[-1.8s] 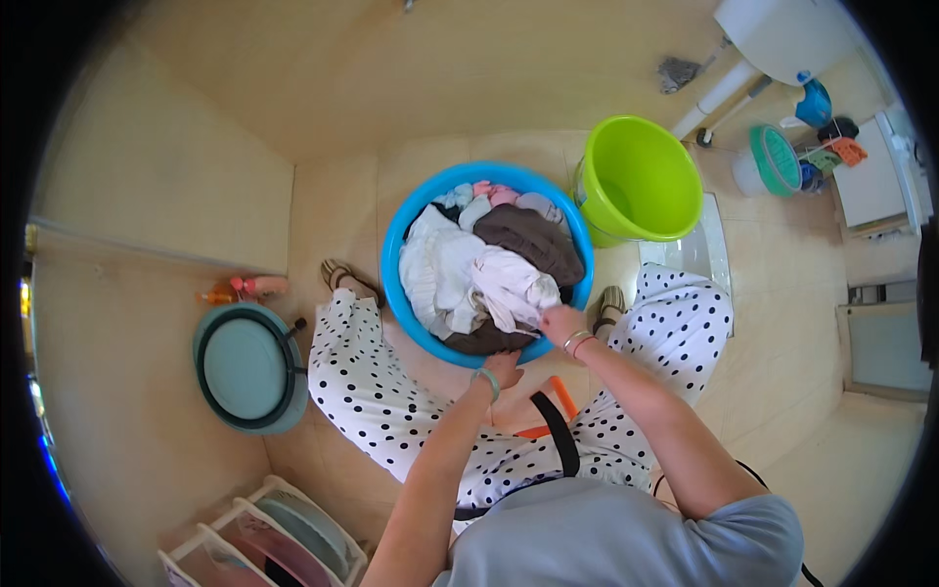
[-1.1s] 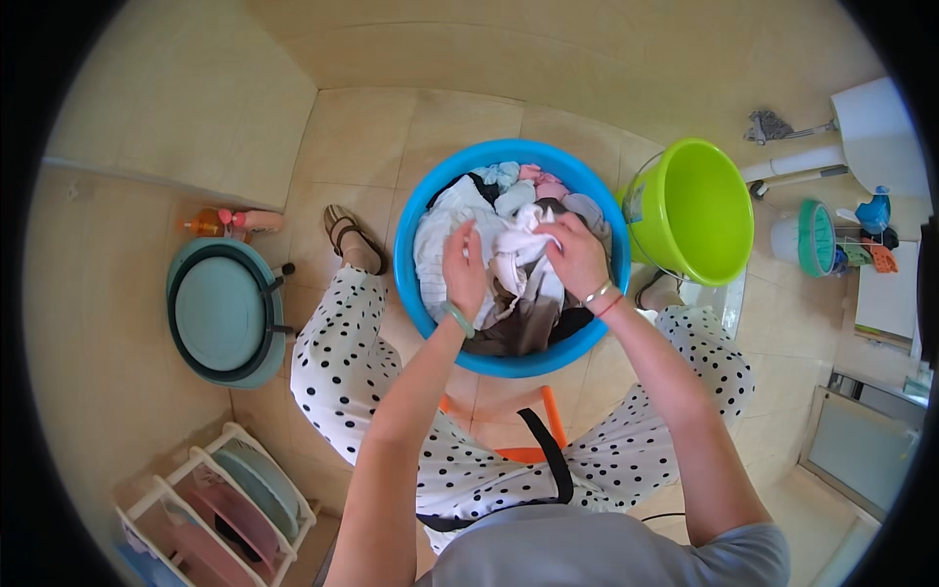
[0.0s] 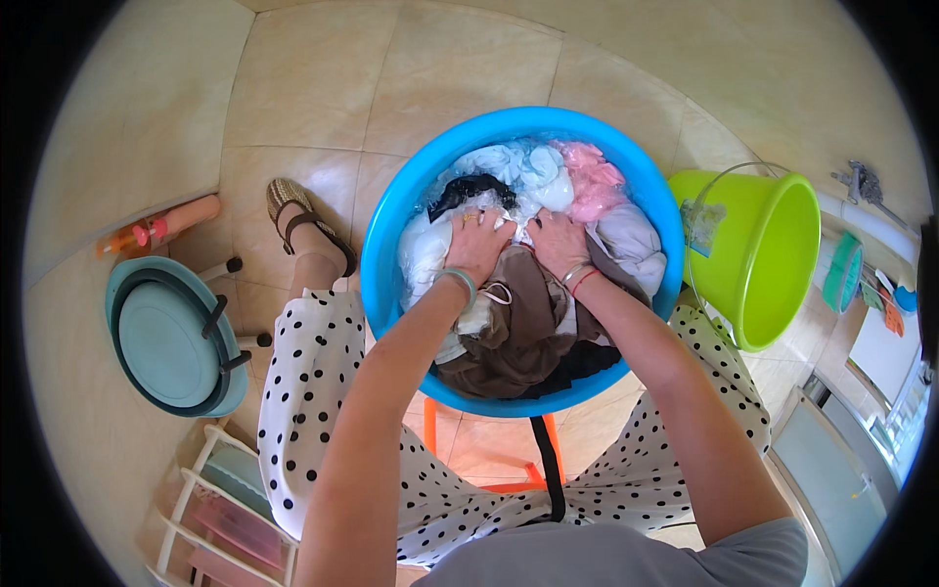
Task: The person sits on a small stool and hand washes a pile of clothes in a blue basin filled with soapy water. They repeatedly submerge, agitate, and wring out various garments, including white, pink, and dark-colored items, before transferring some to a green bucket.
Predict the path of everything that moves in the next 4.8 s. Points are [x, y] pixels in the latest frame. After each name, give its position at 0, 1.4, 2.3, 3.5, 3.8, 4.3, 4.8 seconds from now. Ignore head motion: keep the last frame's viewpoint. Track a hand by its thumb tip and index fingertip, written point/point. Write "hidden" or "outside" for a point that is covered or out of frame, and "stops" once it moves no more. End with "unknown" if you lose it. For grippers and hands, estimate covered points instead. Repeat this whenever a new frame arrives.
cream garment: [514, 229] [520, 360] [549, 284] stops
brown garment: [514, 320] [598, 373] [607, 366] stops
pink garment: [590, 179] [590, 179] [578, 261] [554, 360] [559, 343] [544, 329] [529, 339]
small black garment: [471, 192] [471, 192] [513, 169] [466, 327] [469, 346] [426, 333] [419, 310]
light blue garment: [525, 172] [525, 172] [525, 172] [518, 337] [508, 347] [504, 317] [498, 296]
left hand: [502, 239]/[507, 230] [528, 329]/[522, 302] [547, 232]/[552, 190] [480, 331]/[464, 298] [501, 336]/[491, 316] [483, 289]/[478, 293] [478, 258]/[466, 265]
right hand: [537, 235]/[533, 228] [509, 379]/[516, 361] [567, 232]/[580, 172] [538, 374]/[534, 362] [509, 381]/[510, 367] [493, 351]/[504, 338] [516, 330]/[534, 283]

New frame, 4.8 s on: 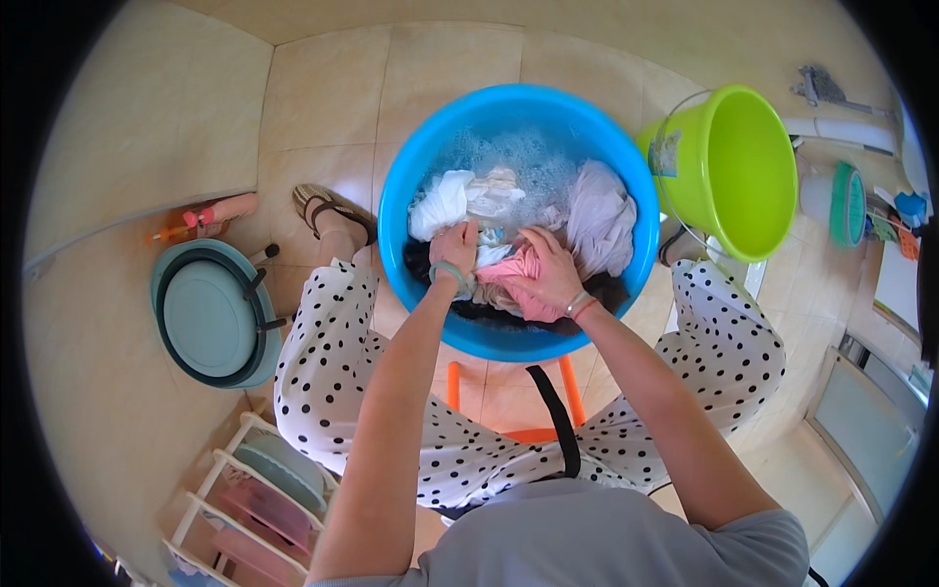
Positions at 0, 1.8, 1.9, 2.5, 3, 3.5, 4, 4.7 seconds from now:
large white garment: [442, 203] [465, 197] [466, 195] [540, 259] [706, 350] [477, 239] [459, 203] [453, 213]
pink garment: [525, 282] [544, 305] stops
small black garment: [425, 264] [460, 291] stops
light blue garment: [494, 249] [491, 326] stops
lavender-grey garment: [600, 219] [588, 208] [588, 207] [598, 215] [588, 257] [601, 216] stops
left hand: [476, 223]/[469, 233] [460, 225]/[453, 208] [457, 231]/[450, 213] [490, 244]/[469, 240] [558, 131]/[521, 170] [424, 210]/[405, 198] [484, 269]/[475, 216] [458, 252]/[454, 240]
right hand: [514, 277]/[523, 231] [560, 235]/[559, 209] [562, 243]/[562, 218] [550, 259]/[559, 209] [600, 216]/[591, 186] [510, 233]/[511, 197] [486, 237]/[481, 198] [473, 194]/[464, 183]

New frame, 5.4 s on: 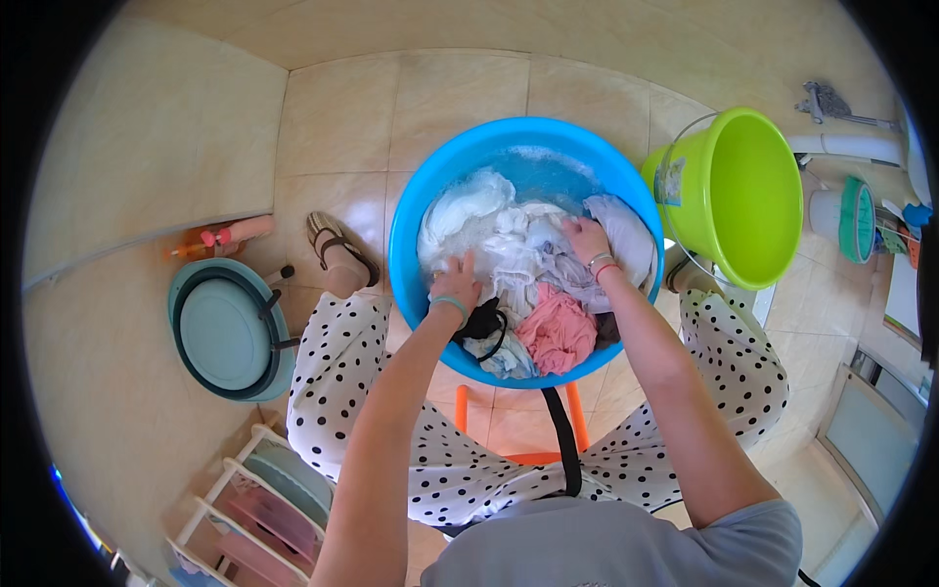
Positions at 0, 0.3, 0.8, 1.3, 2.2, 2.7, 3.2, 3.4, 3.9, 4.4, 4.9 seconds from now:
teal collapsible basin: [229, 330] [229, 330] [229, 330] [224, 335] [218, 286] [224, 278] [206, 304] stops
large white garment: [478, 227] [467, 219] [473, 240] [473, 240] [473, 240] [473, 240] [473, 240] [473, 240] [492, 242] [450, 263] [451, 251]
cream garment: [494, 189] [494, 189] [494, 189] [494, 189] [494, 189] [494, 189] [494, 189] [494, 189] [545, 198] [542, 216] [578, 250]
lavender-grey garment: [610, 245] [599, 252] [590, 256] [573, 277] [584, 270] [588, 267] [598, 244] stops
left hand: [477, 285]/[469, 251] [496, 244]/[513, 213] [306, 268]/[312, 263] [251, 385]/[258, 370] [202, 366]/[208, 352] [190, 361]/[198, 354] [206, 307]/[205, 291] [396, 257]/[407, 229] [518, 248]/[506, 208] [514, 254]/[501, 247] [503, 266]/[500, 247]
right hand: [565, 222]/[575, 218] [565, 221]/[565, 205] [565, 223]/[571, 220] [537, 237]/[544, 232] [566, 254]/[572, 252] [568, 258]/[572, 255] [583, 260]/[584, 252] [580, 238]/[578, 219] [540, 209]/[542, 191] [559, 212]/[565, 206] [577, 239]/[582, 210]

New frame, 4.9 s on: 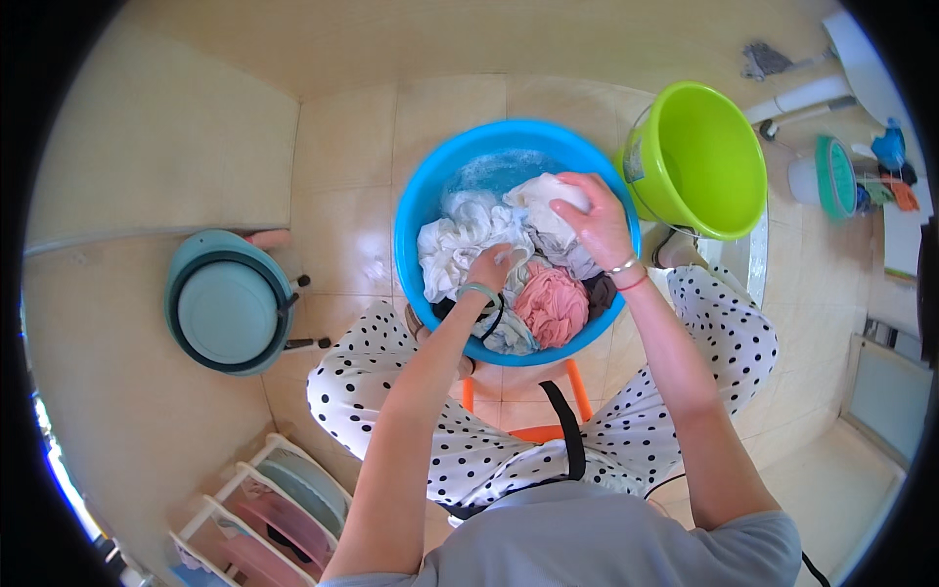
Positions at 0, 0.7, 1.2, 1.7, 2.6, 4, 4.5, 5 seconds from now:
cream garment: [544, 200] [524, 244] [521, 249] [513, 211] [515, 218] [540, 230] [548, 247] [555, 246]
left hand: [505, 255]/[503, 242] [506, 273]/[478, 267] [472, 269]/[480, 265] [475, 200]/[483, 198] [506, 210]/[497, 208] [530, 236]/[548, 228] stops
right hand: [555, 208]/[556, 184] [558, 246]/[556, 241] [548, 203]/[549, 202] [570, 167]/[575, 171] [548, 199]/[560, 200] [534, 230]/[543, 233] [535, 221]/[545, 224] [539, 215]/[545, 212]

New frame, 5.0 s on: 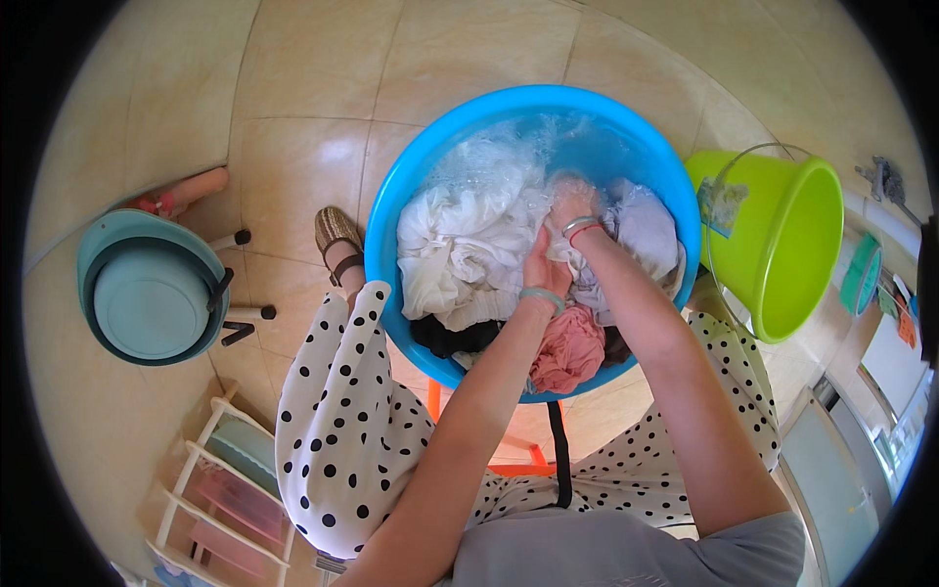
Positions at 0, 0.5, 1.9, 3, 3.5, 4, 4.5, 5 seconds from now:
cream garment: [559, 245] [558, 247] [550, 245] [550, 223] [525, 185] [579, 264] [551, 271] [506, 196]
left hand: [536, 227]/[559, 217] [535, 226]/[556, 217] [527, 226]/[553, 216] [518, 218]/[542, 207] [523, 195]/[495, 181] [550, 211]/[579, 225] [526, 222]/[550, 222] [502, 198]/[488, 177]
right hand: [547, 199]/[555, 196] [542, 200]/[548, 203] [536, 219]/[546, 216] [548, 178]/[560, 186] [560, 181]/[563, 172] [516, 339]/[530, 329] [543, 240]/[556, 245] [552, 193]/[548, 166]

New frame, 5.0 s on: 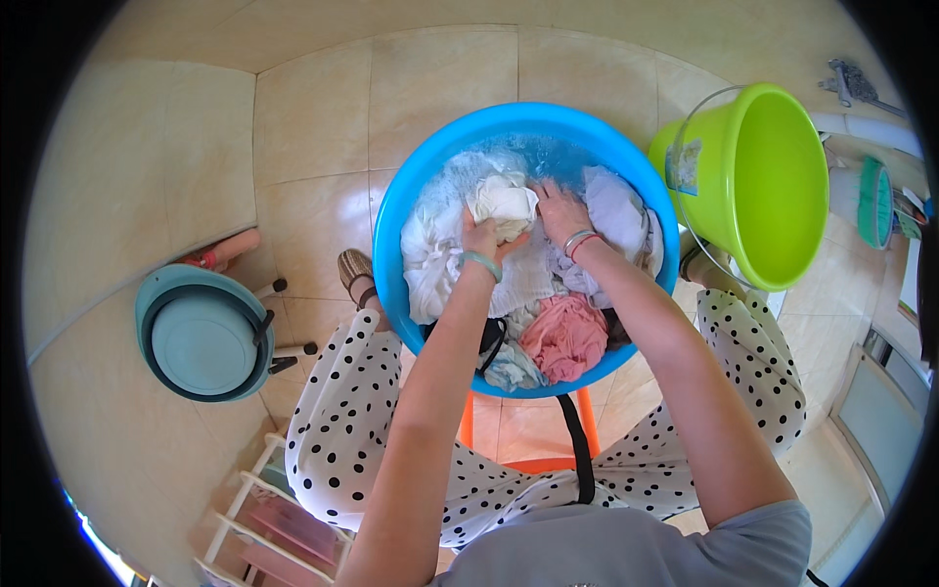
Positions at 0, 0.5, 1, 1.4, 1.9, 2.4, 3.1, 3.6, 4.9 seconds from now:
cream garment: [505, 207] [529, 230] [524, 257] [509, 191] [521, 230] [528, 226] [522, 198] [543, 253] [531, 239]
left hand: [498, 208]/[486, 192] [498, 186]/[541, 199] [514, 215]/[536, 210] [480, 195]/[486, 187] [488, 186]/[525, 189] [488, 205]/[526, 194] [484, 197]/[505, 196] [504, 213]/[545, 219] [501, 186]/[541, 188]
right hand: [548, 197]/[539, 173] [493, 310]/[494, 296] [512, 211]/[526, 218] [550, 179]/[551, 165] [498, 270]/[509, 263] [482, 230]/[496, 236] [553, 184]/[551, 178] [479, 320]/[498, 310] [506, 312]/[514, 302]

